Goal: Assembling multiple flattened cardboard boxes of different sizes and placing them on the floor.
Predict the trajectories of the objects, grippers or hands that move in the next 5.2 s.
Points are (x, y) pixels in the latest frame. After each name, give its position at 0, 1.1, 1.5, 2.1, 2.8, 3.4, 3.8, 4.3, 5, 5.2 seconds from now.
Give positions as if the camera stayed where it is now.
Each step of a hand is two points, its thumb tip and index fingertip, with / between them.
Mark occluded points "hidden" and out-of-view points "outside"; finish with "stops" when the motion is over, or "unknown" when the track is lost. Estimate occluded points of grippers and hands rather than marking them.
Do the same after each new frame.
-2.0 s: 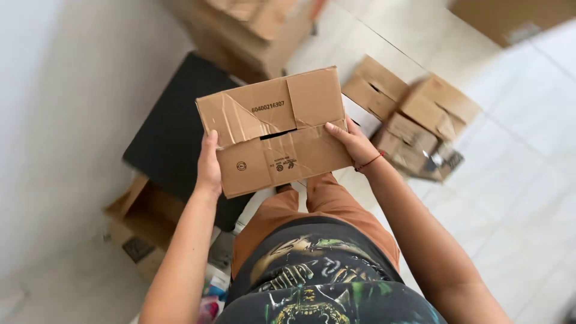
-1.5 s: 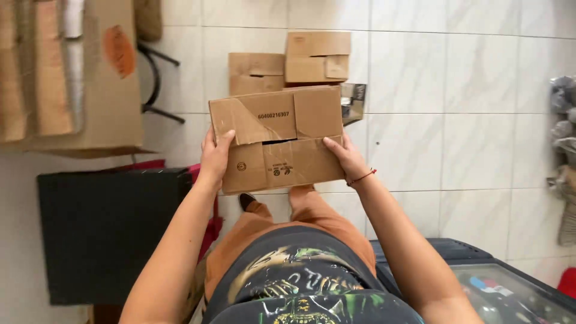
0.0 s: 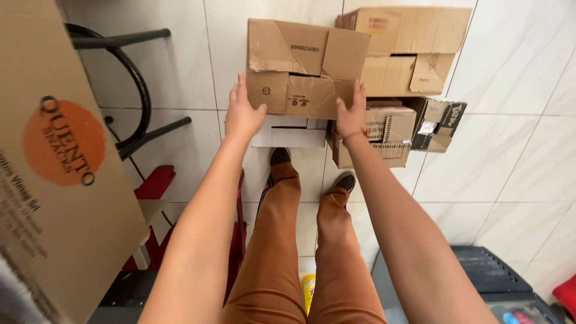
brown box with printed serial number: (304, 72) (285, 69) stops
left hand: (263, 108)/(239, 73) outside outside outside outside outside outside outside outside outside
right hand: (338, 99)/(357, 77) outside outside outside outside outside outside outside outside outside

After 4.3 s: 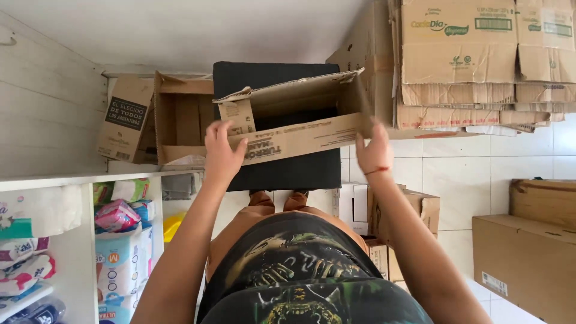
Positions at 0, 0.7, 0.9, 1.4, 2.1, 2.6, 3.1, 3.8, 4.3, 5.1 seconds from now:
long narrow Turrón de Maní box: (292, 117) (280, 125) (275, 127) (278, 132) (278, 130) (282, 132) (296, 132) (284, 110) (280, 127) (283, 131)
left hand: (244, 140)/(232, 122) (243, 115)/(224, 98) (231, 111)/(212, 95) (211, 115)/(217, 91) (234, 110)/(223, 96) (229, 117)/(210, 109) (225, 110)/(221, 116) (232, 131)/(203, 103) (231, 133)/(222, 132) (233, 125)/(221, 117)
right hand: (358, 136)/(371, 115) (334, 116)/(326, 85) (335, 119)/(327, 117) (332, 124)/(328, 121) (331, 125)/(322, 120) (332, 127)/(348, 120) (362, 132)/(356, 132) (362, 130)/(355, 121) (342, 161)/(333, 155) (324, 162)/(310, 148)

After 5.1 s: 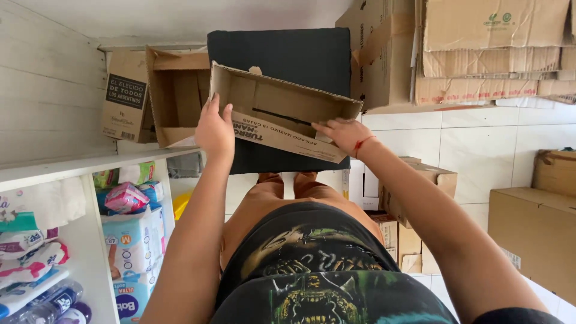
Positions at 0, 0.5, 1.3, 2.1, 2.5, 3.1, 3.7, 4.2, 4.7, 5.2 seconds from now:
long narrow Turrón de Maní box: (284, 112) (286, 109) (287, 107) (298, 117) (303, 122) (304, 131) (314, 141) (307, 126) (302, 128) (306, 125)
left hand: (229, 105)/(216, 95) (235, 101)/(218, 92) (227, 102)/(229, 57) (253, 136)/(250, 121) (257, 120)/(279, 84) (269, 107)/(299, 101) (333, 116)/(351, 81) (234, 120)/(240, 95) (253, 107)/(250, 95) (263, 104)/(234, 79)
right hand: (332, 141)/(316, 127) (354, 123)/(366, 106) (328, 130)/(325, 115) (321, 119)/(361, 95) (342, 123)/(371, 93) (352, 125)/(364, 96) (357, 131)/(368, 99) (354, 120)/(372, 93) (352, 121)/(371, 93) (348, 123)/(373, 97)

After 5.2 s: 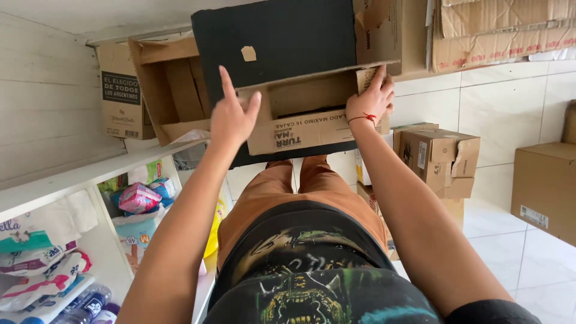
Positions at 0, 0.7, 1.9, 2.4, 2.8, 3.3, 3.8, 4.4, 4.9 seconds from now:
long narrow Turrón de Maní box: (311, 110) (306, 107) (303, 105) (306, 113) (296, 116) (295, 111) (292, 101) (288, 103) (368, 164)
left hand: (260, 95)/(224, 69) (275, 95)/(308, 81) (316, 90)/(351, 84) (337, 80)/(355, 73) (342, 98)/(337, 68) (338, 94)/(338, 65) (253, 100)/(224, 79) (259, 95)/(217, 78) (351, 140)/(332, 111)
right hand: (358, 99)/(384, 67) (352, 98)/(364, 90) (369, 85)/(375, 72) (351, 100)/(376, 65) (343, 105)/(350, 88) (359, 105)/(366, 93) (364, 94)/(367, 87) (333, 126)/(360, 107) (398, 204)/(413, 204)

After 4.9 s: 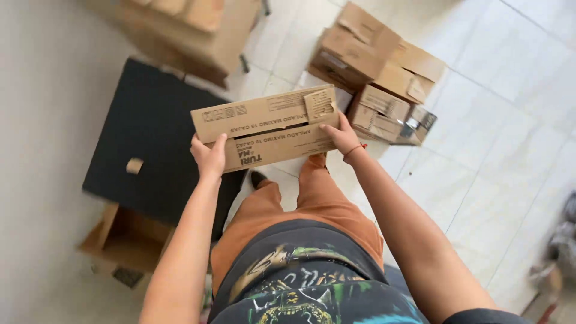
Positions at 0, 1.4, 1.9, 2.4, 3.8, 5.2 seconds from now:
long narrow Turrón de Maní box: (267, 128) (434, 78) (431, 79) (431, 79) hidden hidden
CadaDía box with green logos: hidden hidden hidden outside outside (101, 168)
left hand: (226, 135)/(198, 134) (419, 88)/(406, 71) (371, 89)/(358, 67) (201, 97)/(171, 81) (115, 119)/(76, 126) (89, 235)/(60, 250)
right hand: (316, 124)/(332, 108) (442, 104)/(455, 98) (395, 95)/(399, 81) (294, 44)/(286, 30) outside (168, 116)/(161, 86)

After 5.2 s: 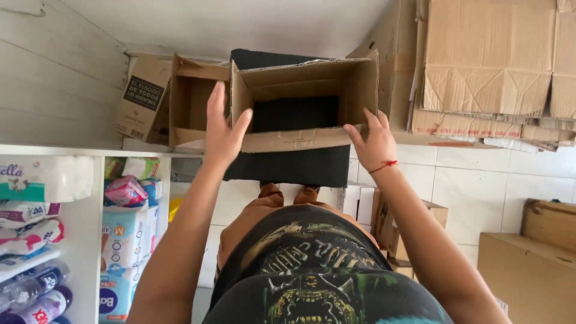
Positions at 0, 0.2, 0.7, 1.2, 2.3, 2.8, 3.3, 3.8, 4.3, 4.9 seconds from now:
CadaDía box with green logos: (304, 101) (300, 102) (297, 99) (295, 105) (301, 108) (300, 111) (298, 113) (295, 111) (304, 88) (294, 112)
left hand: (250, 109)/(222, 84) (249, 143)/(224, 119) (230, 139)/(225, 120) (256, 133)/(262, 129) (331, 145)/(329, 113) (318, 154)/(319, 130) (316, 163)/(320, 143) (318, 125)/(311, 111) (213, 69)/(228, 76) (238, 124)/(233, 105)
right hand: (346, 127)/(365, 113) (338, 134)/(355, 122) (311, 61)/(308, 56) (325, 71)/(306, 69) (362, 139)/(364, 126) (351, 121)/(361, 114) (326, 123)/(331, 119) (323, 128)/(338, 103) (364, 133)/(368, 106) (342, 152)/(353, 119)

